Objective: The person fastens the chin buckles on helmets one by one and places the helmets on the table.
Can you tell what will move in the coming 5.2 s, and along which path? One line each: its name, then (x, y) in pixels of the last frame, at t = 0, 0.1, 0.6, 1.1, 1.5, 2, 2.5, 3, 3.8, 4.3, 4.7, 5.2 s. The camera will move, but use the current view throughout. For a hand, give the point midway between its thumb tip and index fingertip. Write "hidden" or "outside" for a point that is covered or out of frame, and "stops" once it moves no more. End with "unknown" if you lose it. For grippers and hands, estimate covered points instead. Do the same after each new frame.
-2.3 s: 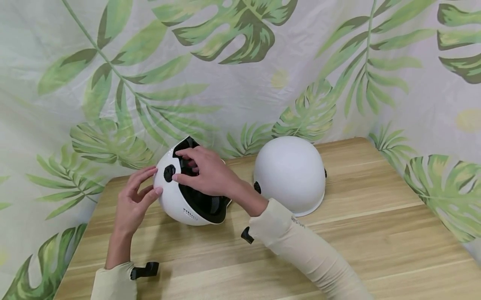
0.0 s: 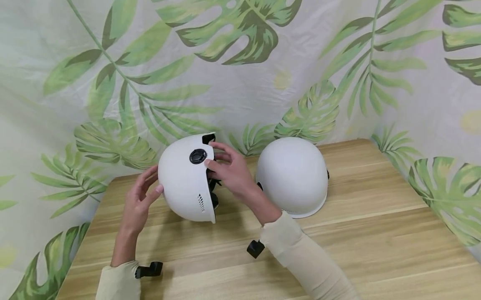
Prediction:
white helmet: (188, 178) (188, 177) (189, 178) (192, 178) (192, 180) (194, 182) (198, 187) (201, 189) (204, 194) stops
left hand: (154, 176) (155, 175) (153, 175) (155, 174) (153, 175) (158, 175) (162, 178) (166, 180) (171, 183) (170, 183) stops
right hand: (199, 152) (200, 153) (206, 155) (210, 156) (215, 162) (222, 167) (222, 172) (220, 171) (220, 174) (219, 176) (218, 177) (214, 177)

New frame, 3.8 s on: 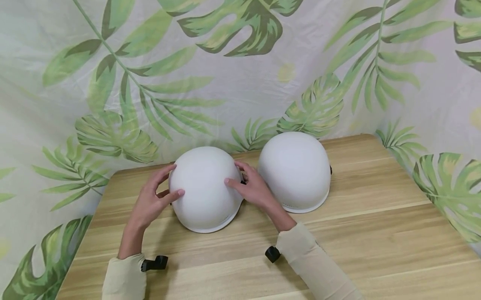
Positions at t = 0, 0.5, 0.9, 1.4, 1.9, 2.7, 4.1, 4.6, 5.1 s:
left hand: (172, 178) (172, 178) (170, 176) (168, 176) (168, 175) (186, 162) (258, 157) (261, 163) (260, 164)
right hand: (221, 168) (221, 171) (220, 171) (216, 172) (214, 172) (241, 170) (307, 154) (309, 156) (311, 157)

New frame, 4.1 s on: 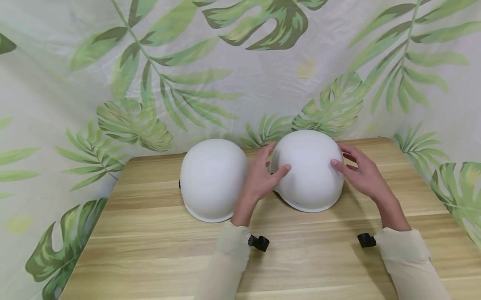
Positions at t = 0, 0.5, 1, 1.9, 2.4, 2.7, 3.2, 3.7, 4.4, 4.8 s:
right hand: (323, 153) (324, 156) (326, 157) (330, 159) (327, 159) (327, 159) (330, 159) (332, 159) (331, 158) (330, 157)

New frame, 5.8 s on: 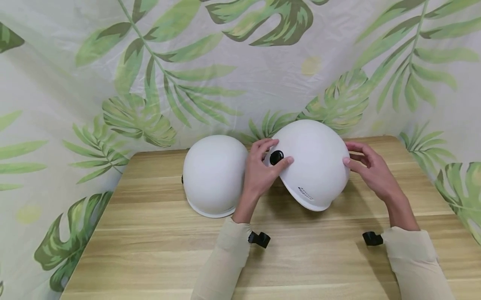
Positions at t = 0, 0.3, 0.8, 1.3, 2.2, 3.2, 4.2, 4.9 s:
white helmet: (310, 164) (310, 164) (309, 163) (311, 162) (313, 162) (328, 169) (324, 169) (330, 165)
left hand: (276, 150) (275, 150) (276, 147) (273, 144) (279, 138) (296, 146) (282, 157) (281, 165)
right hand: (333, 152) (332, 152) (332, 155) (332, 153) (333, 153) (345, 147) (345, 152) (356, 149)

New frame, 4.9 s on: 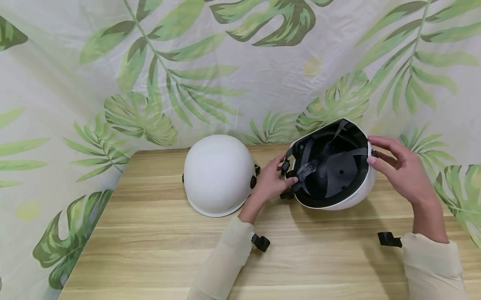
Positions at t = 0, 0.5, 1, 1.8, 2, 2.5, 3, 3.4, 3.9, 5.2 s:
left hand: (282, 165) (283, 162) (276, 155) (277, 156) (278, 156) (276, 157) (273, 156) stops
right hand: (357, 150) (361, 148) (357, 155) (359, 153) (360, 153) (365, 149) (337, 158) (312, 172) (293, 184) (290, 192)

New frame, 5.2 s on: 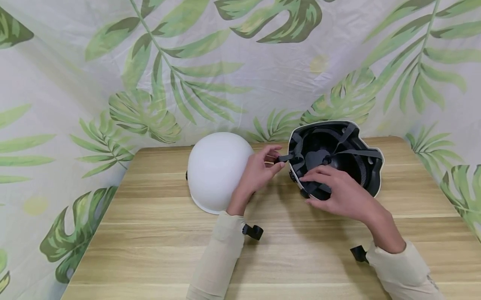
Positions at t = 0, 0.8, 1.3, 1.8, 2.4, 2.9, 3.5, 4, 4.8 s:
left hand: (274, 156) (274, 145) (283, 132) (302, 135) (314, 149) (310, 148) (308, 155) stops
right hand: (294, 190) (303, 181) (315, 158) (324, 152) (330, 151) (332, 153) (325, 155) (322, 155) (321, 155)

